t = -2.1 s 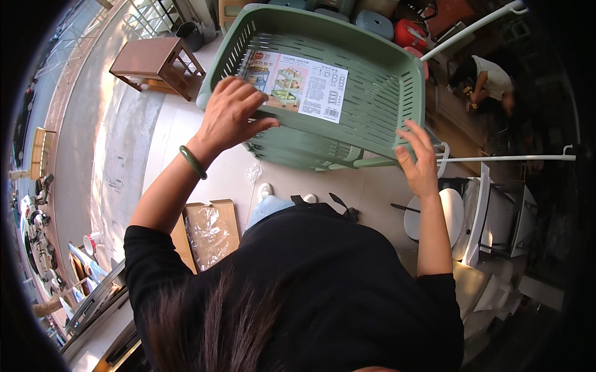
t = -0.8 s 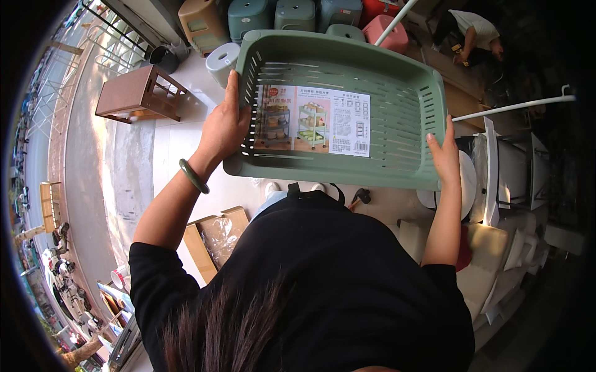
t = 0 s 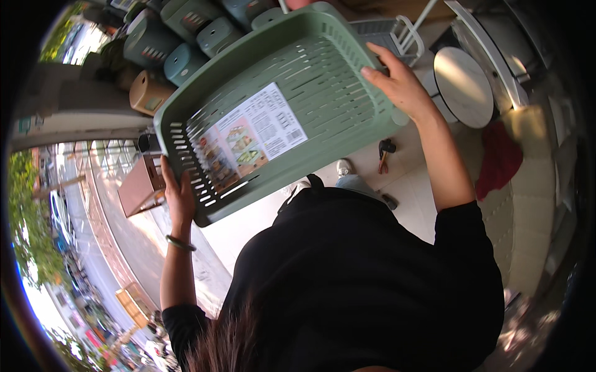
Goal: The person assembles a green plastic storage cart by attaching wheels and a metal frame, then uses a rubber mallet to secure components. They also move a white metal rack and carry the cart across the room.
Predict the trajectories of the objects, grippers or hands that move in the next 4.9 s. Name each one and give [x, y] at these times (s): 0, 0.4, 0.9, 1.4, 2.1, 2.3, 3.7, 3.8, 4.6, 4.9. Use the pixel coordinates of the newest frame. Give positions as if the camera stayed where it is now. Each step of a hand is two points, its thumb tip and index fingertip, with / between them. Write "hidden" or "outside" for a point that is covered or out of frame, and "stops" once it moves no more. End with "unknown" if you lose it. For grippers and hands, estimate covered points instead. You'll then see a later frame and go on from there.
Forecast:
green plastic storage cart: [275, 119] [244, 121] [250, 123] [247, 124] [238, 129] [240, 121] [251, 124] stops
left hand: [182, 173]/[161, 155] [169, 177]/[160, 175] [153, 178]/[147, 185] [153, 186]/[145, 192] [158, 181]/[143, 184] [157, 179]/[150, 182] [184, 144]/[162, 131] [203, 138]/[181, 120] [356, 157]/[349, 156] [328, 141]/[321, 148]
right hand: [366, 69]/[369, 50] [363, 82]/[366, 83] [352, 91]/[353, 70] [351, 88]/[347, 69] [351, 78]/[346, 74] [346, 73]/[346, 70] [367, 64]/[364, 69] [376, 75]/[373, 81] [379, 163]/[377, 165] [376, 166]/[379, 164]

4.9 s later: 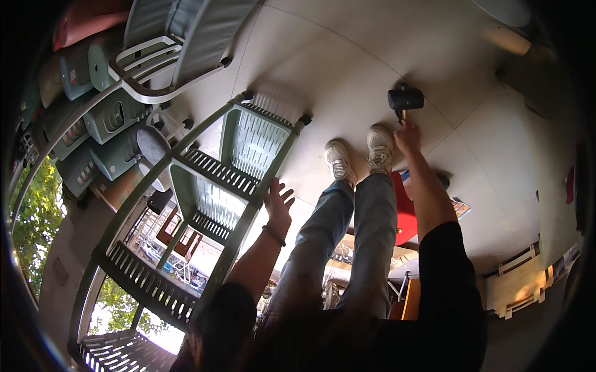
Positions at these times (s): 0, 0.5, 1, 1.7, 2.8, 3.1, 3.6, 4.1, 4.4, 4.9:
green plastic storage cart: [191, 219] [191, 219] [191, 219] [156, 190] [158, 186] [156, 185] [153, 190] [177, 177] [172, 175] [176, 204]
black rubber mallet: [405, 104] [412, 116] outside hidden hidden hidden hidden hidden hidden hidden
left hand: [275, 178]/[278, 180] [275, 163]/[277, 164] outside outside outside outside outside outside outside [172, 362]/[168, 361]
right hand: [396, 131]/[402, 121] [410, 133]/[410, 125] outside/[368, 370] unknown

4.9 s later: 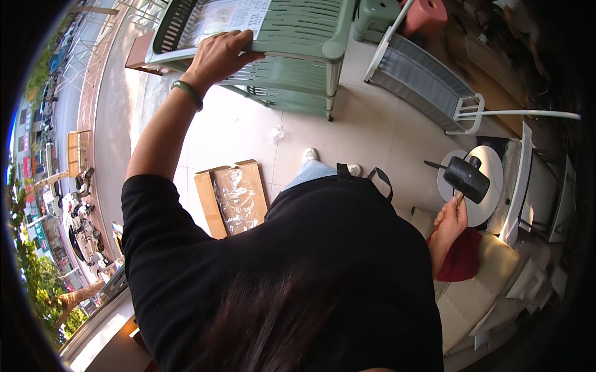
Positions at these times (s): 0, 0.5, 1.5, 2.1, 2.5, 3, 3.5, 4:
green plastic storage cart: [261, 46] [182, 94] [170, 99] stops
black rubber mallet: [465, 185] [443, 173] [407, 143] [408, 153] [405, 150] [403, 147] [403, 153] [400, 154]
left hand: [262, 54]/[245, 46] [159, 95]/[146, 104] [145, 97]/[135, 105] [145, 96]/[134, 107] [145, 98]/[134, 108] [145, 97]/[134, 109] [145, 94]/[134, 105] [146, 92]/[135, 102]
right hand: [455, 197]/[451, 194] [436, 186]/[431, 186] [402, 159]/[397, 161] [403, 167]/[398, 168] [400, 164]/[395, 164] [399, 162]/[394, 165] [398, 168]/[394, 167] [395, 169]/[391, 169]

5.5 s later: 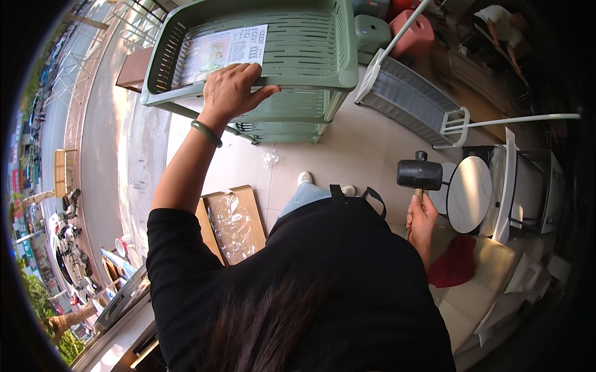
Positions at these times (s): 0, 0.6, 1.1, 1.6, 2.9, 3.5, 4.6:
green plastic storage cart: [261, 70] [360, 68] [402, 83] [412, 80] [406, 82] [420, 74] [429, 77]
black rubber mallet: [419, 181] [457, 206] [457, 236] [440, 236] [465, 198] [486, 191] hidden
left hand: [279, 89]/[249, 82] [396, 101]/[377, 88] [437, 112]/[430, 100] [439, 123]/[441, 104] [378, 70]/[369, 80] [420, 88]/[411, 91] outside
right hand: [415, 195]/[411, 194] [435, 214]/[431, 216] [429, 234]/[431, 233] [425, 242]/[423, 242] [448, 213]/[447, 218] [502, 123]/[505, 123] [532, 102]/[530, 110]

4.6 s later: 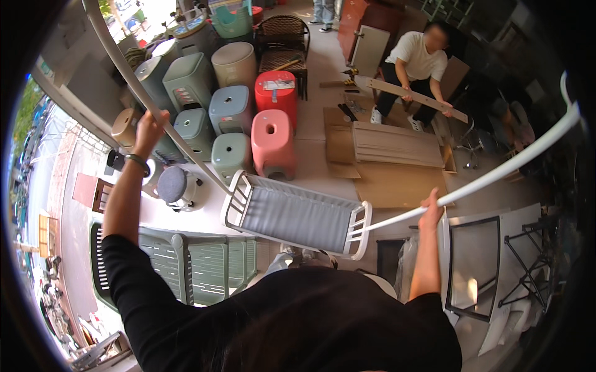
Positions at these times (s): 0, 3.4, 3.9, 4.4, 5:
white metal rack with gray fabric shelf: [296, 216] hidden outside outside outside

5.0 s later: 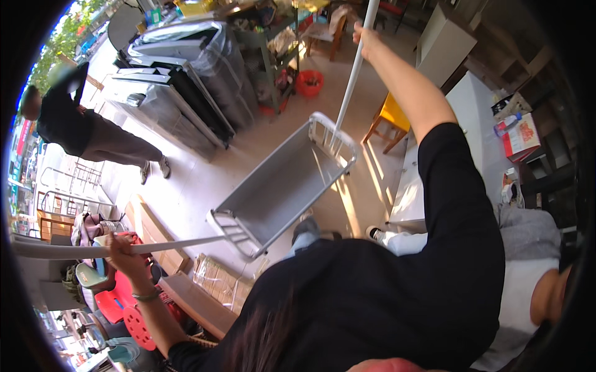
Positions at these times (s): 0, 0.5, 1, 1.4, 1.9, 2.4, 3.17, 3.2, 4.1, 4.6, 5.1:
white metal rack with gray fabric shelf: [282, 184] [329, 99] [371, 55] [398, 36] [396, 10] [401, 10] [403, 11] [404, 12] outside outside outside
left hand: [108, 232]/[118, 245] [212, 136]/[215, 149] [321, 55]/[320, 62] [377, 41]/[374, 39] [387, 19]/[384, 17] [403, 14]/[403, 15] outside outside outside outside outside
right hand: [352, 21]/[354, 27] [365, 18]/[366, 21] [371, 12]/[371, 12] [376, 5]/[376, 10] outside/[399, 6] [422, 18]/[423, 20] [451, 41]/[446, 44] [452, 43]/[446, 45] [435, 9]/[431, 10] outside outside

